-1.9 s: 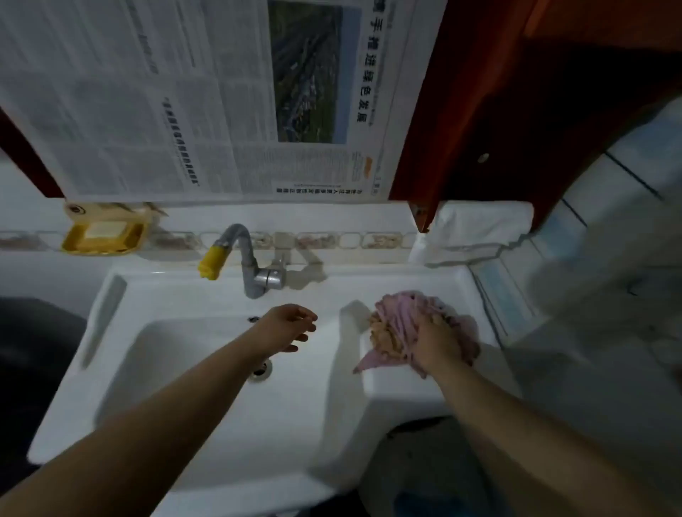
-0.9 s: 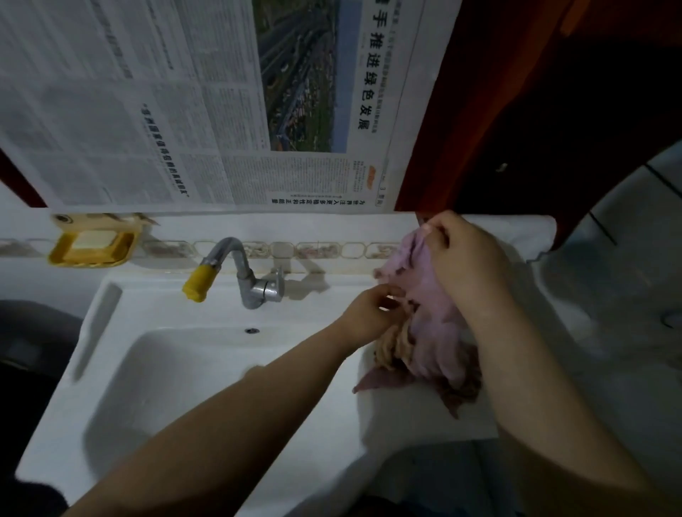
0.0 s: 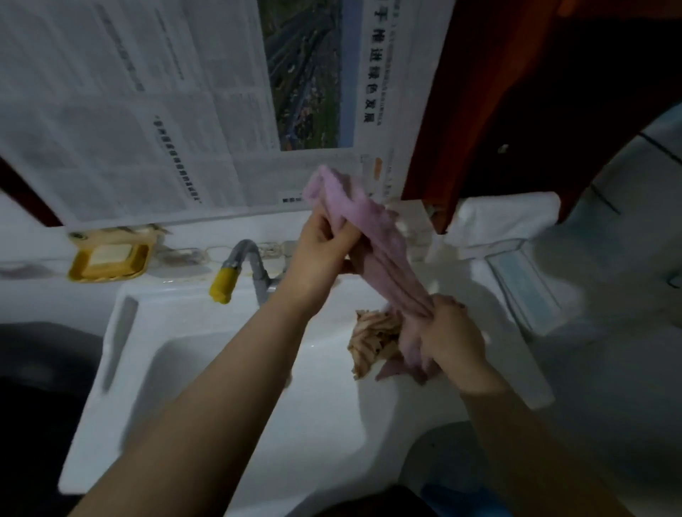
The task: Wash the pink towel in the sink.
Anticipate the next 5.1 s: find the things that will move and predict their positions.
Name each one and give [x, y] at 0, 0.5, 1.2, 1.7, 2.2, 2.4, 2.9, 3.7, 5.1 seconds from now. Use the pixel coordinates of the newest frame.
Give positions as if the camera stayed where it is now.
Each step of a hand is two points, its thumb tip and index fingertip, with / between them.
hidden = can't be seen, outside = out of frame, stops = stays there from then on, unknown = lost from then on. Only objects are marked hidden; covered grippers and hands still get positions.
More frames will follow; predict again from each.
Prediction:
pink towel: [378, 250] [236, 401] [234, 380] [243, 390] [242, 385] [243, 387] [251, 368] [250, 368] [236, 356]
left hand: [367, 212]/[368, 213] [215, 364]/[204, 384] [219, 393]/[206, 392] [221, 355]/[242, 363] [218, 351]/[235, 348] [218, 350]/[237, 343] [227, 330]/[246, 322] [225, 323]/[238, 317] [167, 306]/[198, 325]
right hand: [417, 319]/[424, 312] [267, 453]/[267, 437] [252, 331]/[235, 335] [227, 376]/[226, 346] [292, 281]/[299, 283] [291, 278]/[296, 285] [295, 275]/[293, 284] [238, 294]/[238, 328] [232, 309]/[234, 319]

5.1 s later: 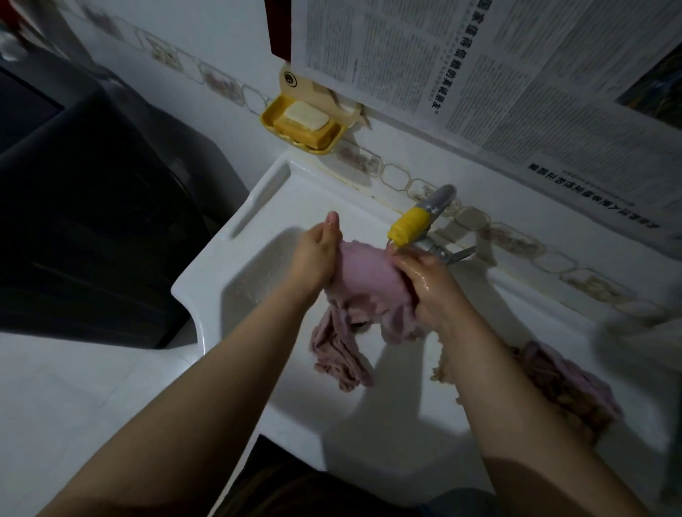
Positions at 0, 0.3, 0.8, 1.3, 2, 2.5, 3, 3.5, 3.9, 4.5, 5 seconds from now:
pink towel: [362, 298] [386, 315] [361, 314] [375, 330] [370, 302] [372, 290] [353, 340] [350, 337] [360, 294] [357, 314] [360, 295]
left hand: [333, 207]/[344, 243] [391, 243]/[406, 263] [375, 251]/[370, 277] [390, 242]/[399, 268] [363, 225]/[370, 244] [362, 225]/[349, 257] [367, 240]/[377, 259] [374, 222]/[384, 260] [353, 239]/[362, 254] [378, 245]/[401, 287] [359, 221]/[353, 247]
right hand: [386, 250]/[382, 262] [384, 228]/[387, 251] [387, 242]/[386, 268] [387, 236]/[385, 261] [393, 244]/[397, 243] [415, 233]/[406, 242] [366, 234]/[361, 270] [375, 233]/[369, 264] [411, 239]/[398, 248] [382, 235]/[382, 255] [381, 295]/[386, 304]

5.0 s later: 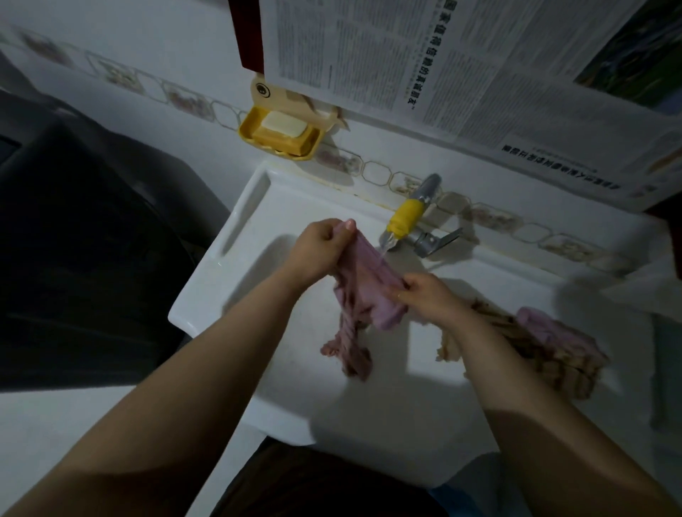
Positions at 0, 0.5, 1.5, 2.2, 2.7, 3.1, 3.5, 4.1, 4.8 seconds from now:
pink towel: [364, 290] [370, 327] [367, 285] [384, 303] [365, 306] [351, 282] [363, 279] [359, 328] [346, 277]
left hand: [354, 219]/[351, 245] [368, 226]/[382, 248] [362, 258]/[350, 255] [369, 233]/[384, 255] [372, 247]/[382, 266] [349, 257]/[351, 266] [336, 255]/[352, 248] [357, 242]/[375, 263] [348, 203]/[353, 226]
right hand: [384, 288]/[389, 295] [374, 225]/[369, 255] [381, 245]/[380, 258] [376, 230]/[379, 251] [368, 227]/[371, 253] [380, 266]/[385, 272] [394, 251]/[389, 259] [353, 234]/[357, 260] [356, 273]/[357, 294]

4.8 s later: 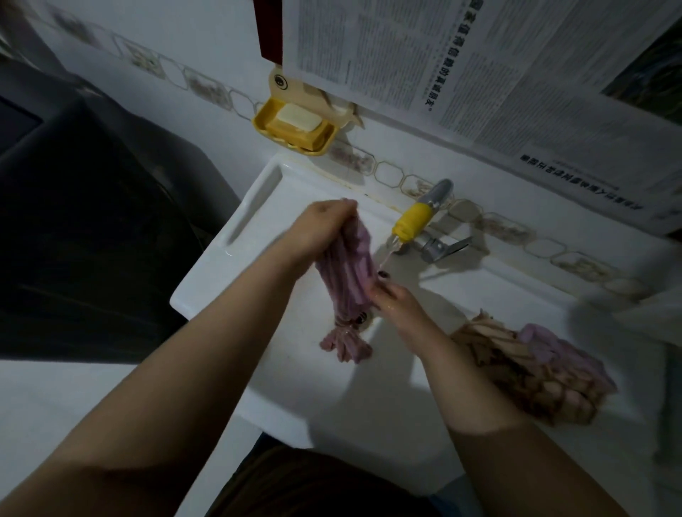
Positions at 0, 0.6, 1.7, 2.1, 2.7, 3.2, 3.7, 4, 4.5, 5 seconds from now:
pink towel: [347, 277] [387, 305] [382, 270] [378, 315] [368, 303] [356, 298] [334, 284] [323, 335] [316, 333] [316, 330]
left hand: [355, 203]/[358, 227] [392, 250]/[403, 268] [365, 234]/[350, 259] [386, 228]/[393, 252] [372, 246]/[380, 256] [345, 249]/[355, 261] [307, 227]/[332, 241] [284, 262]/[299, 276] [273, 282]/[283, 292] [276, 270]/[292, 289]
right hand: [358, 274]/[358, 295] [392, 230]/[392, 247] [407, 240]/[393, 249] [388, 227]/[382, 252] [377, 240]/[370, 258] [347, 253]/[360, 281] [341, 291]/[343, 329] [350, 353]/[354, 353] [352, 312]/[358, 322] [330, 324]/[337, 339]

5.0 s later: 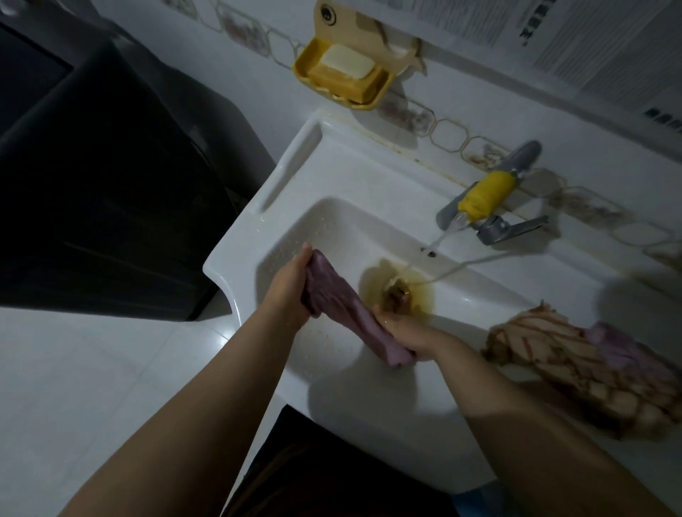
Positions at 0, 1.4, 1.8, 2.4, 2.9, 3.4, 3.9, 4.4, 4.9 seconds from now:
pink towel: [352, 309] [409, 258] [414, 274] [396, 289] [416, 258] [398, 294] [419, 280] [393, 252] [415, 288]
left hand: [312, 243]/[328, 265] [408, 237]/[431, 263] [411, 258]/[419, 292] [408, 221]/[412, 243] [396, 200]/[396, 208] [366, 268]/[365, 236] [411, 253]/[432, 263] [345, 231]/[364, 232] [435, 276]/[436, 247]
right hand: [367, 304]/[372, 319] [401, 239]/[403, 228] [431, 208]/[420, 227] [399, 274]/[388, 257] [405, 306]/[413, 307] [395, 232]/[393, 223] [435, 211]/[435, 228] [441, 240]/[441, 245] [431, 281]/[419, 255]

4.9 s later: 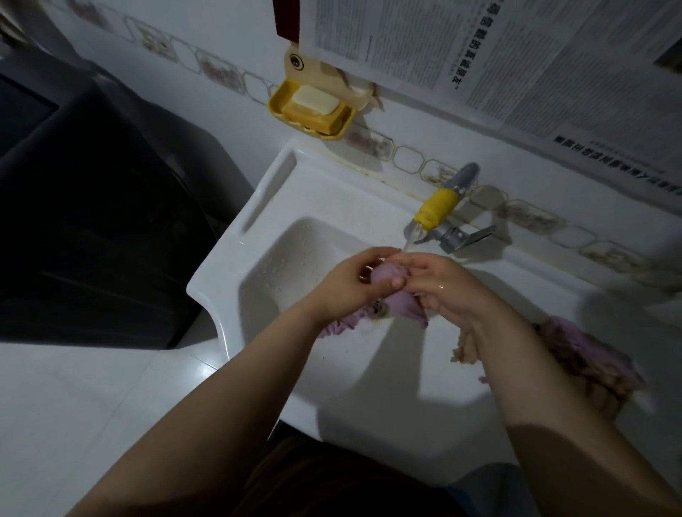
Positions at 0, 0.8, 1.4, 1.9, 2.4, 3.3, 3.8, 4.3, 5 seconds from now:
pink towel: [386, 293] [389, 281] [383, 304] [397, 293] [381, 311] [398, 275] [397, 273] [397, 306] [407, 263]
left hand: [402, 281]/[402, 256] [364, 240]/[370, 257] [389, 236]/[388, 242] [397, 247]/[412, 258] [390, 243]/[403, 262] [404, 308]/[410, 290] [373, 247]/[375, 265] [396, 239]/[404, 258] [375, 306]/[370, 302]
right hand: [399, 286]/[387, 263] [421, 241]/[415, 248] [393, 221]/[388, 248] [406, 217]/[406, 242] [390, 227]/[384, 255] [415, 233]/[377, 257] [422, 224]/[421, 224] [400, 222]/[398, 244] [441, 210]/[430, 210]

